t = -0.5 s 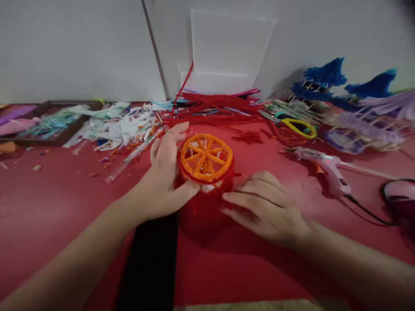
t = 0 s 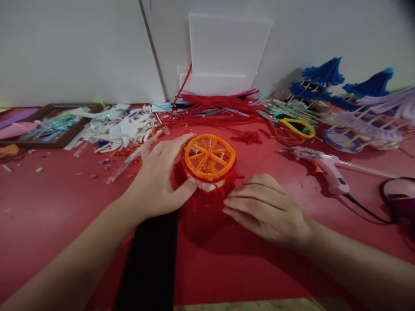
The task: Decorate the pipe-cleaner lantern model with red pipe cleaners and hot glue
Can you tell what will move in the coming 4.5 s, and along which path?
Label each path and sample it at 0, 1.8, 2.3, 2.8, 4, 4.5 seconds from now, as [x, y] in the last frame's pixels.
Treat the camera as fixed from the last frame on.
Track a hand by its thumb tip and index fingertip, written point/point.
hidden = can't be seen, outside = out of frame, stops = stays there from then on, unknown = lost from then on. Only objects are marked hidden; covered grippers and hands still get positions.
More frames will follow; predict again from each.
red and orange pipe-cleaner lantern model: [209, 173] [213, 165] [209, 163] [210, 164] [210, 162] [217, 166]
left hand: [191, 176]/[196, 138] [213, 188]/[201, 139] unknown
right hand: [228, 210]/[227, 206] [246, 195]/[239, 189] [234, 196]/[228, 194] [232, 201]/[225, 200] [254, 186]/[247, 187] [230, 185]/[233, 190]

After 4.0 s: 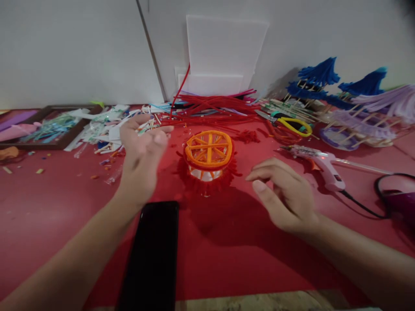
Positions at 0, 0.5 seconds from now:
red and orange pipe-cleaner lantern model: [208, 162] [215, 166]
right hand: [251, 185]/[244, 185] [228, 184]/[232, 189]

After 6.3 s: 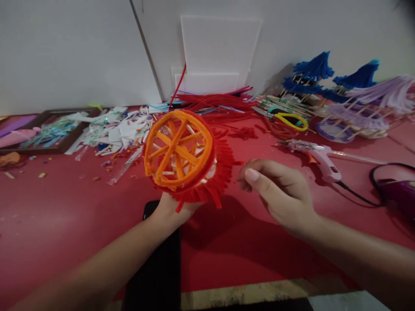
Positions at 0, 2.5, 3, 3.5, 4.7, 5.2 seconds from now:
red and orange pipe-cleaner lantern model: [187, 159] [196, 162] [197, 163] [196, 152] [218, 162] [218, 162]
right hand: [244, 173]/[240, 185] [237, 171]/[239, 181] [238, 172]/[243, 183] [247, 169]/[253, 171] [249, 177]/[248, 185] [245, 186]/[246, 187]

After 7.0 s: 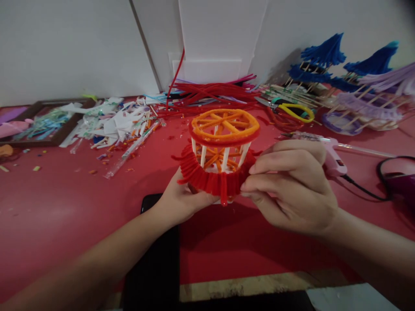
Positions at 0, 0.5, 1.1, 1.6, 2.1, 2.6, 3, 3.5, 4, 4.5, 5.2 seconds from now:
red and orange pipe-cleaner lantern model: [221, 155] [221, 155] [217, 155] [219, 157] [219, 157] [218, 156] [218, 156] [214, 155] [216, 156] [213, 154] [208, 151]
left hand: [233, 200]/[223, 171] [237, 197]/[230, 174] [235, 200]/[234, 172] [232, 200]/[228, 185] [234, 200]/[230, 181] [231, 201]/[232, 180] [230, 200]/[229, 183] [229, 201]/[229, 175] [232, 202]/[231, 180] [227, 198]/[224, 170] [225, 191]/[219, 172]
right hand: [245, 181]/[243, 188] [231, 198]/[239, 190] [244, 185]/[245, 188] [246, 183]/[247, 188] [249, 185]/[246, 189] [250, 184]/[248, 184] [250, 180]/[246, 183] [241, 187]/[246, 182] [252, 182]/[249, 184] [248, 188]/[265, 188] [268, 187]/[267, 201]

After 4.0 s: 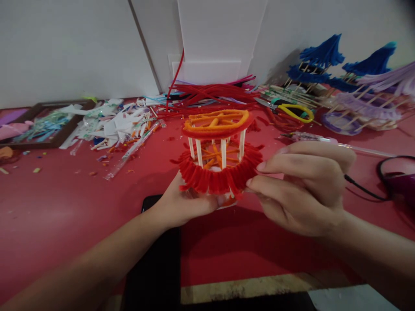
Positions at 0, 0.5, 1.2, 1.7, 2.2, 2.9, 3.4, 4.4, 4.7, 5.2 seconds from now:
red and orange pipe-cleaner lantern model: [217, 156] [213, 154] [208, 152] [217, 158] [221, 160] [220, 159] stops
left hand: [233, 203]/[232, 181] [228, 199]/[225, 171] [226, 192]/[219, 172] [232, 204]/[232, 179] unknown
right hand: [252, 182]/[249, 185] [249, 189]/[265, 189] [269, 188]/[267, 202] [242, 190]/[242, 188] [251, 186]/[246, 193] [249, 186]/[254, 188] [249, 183]/[254, 184] [254, 180]/[254, 182] [254, 177]/[250, 180] [255, 176]/[261, 182]

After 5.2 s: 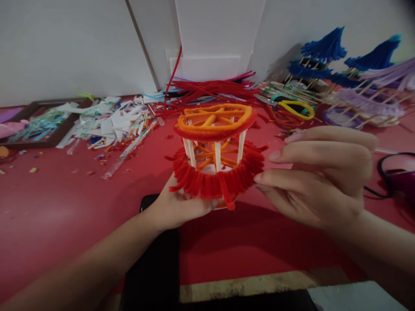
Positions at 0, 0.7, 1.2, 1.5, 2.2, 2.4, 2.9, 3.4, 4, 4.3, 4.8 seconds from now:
red and orange pipe-cleaner lantern model: [216, 155] [216, 156] [217, 157] [205, 146] [210, 153] [207, 154] [212, 156] [212, 156] [214, 156] [214, 156] [207, 156]
left hand: [233, 205]/[228, 164] [230, 209]/[224, 177] [233, 207]/[228, 168] [222, 183]/[214, 158] [223, 185]/[210, 154] [227, 183]/[216, 161] [227, 188]/[207, 157] [227, 189]/[209, 158] [225, 192]/[209, 158] [226, 191]/[212, 158] [206, 193]/[212, 165]
right hand: [254, 175]/[261, 180] [256, 175]/[263, 182] [254, 171]/[252, 177] [248, 163]/[257, 153] [229, 167]/[225, 175] [232, 166]/[231, 178] [241, 171]/[240, 172] [243, 169]/[238, 173] [239, 175]/[235, 177] [242, 174]/[236, 181] [244, 164]/[244, 164]

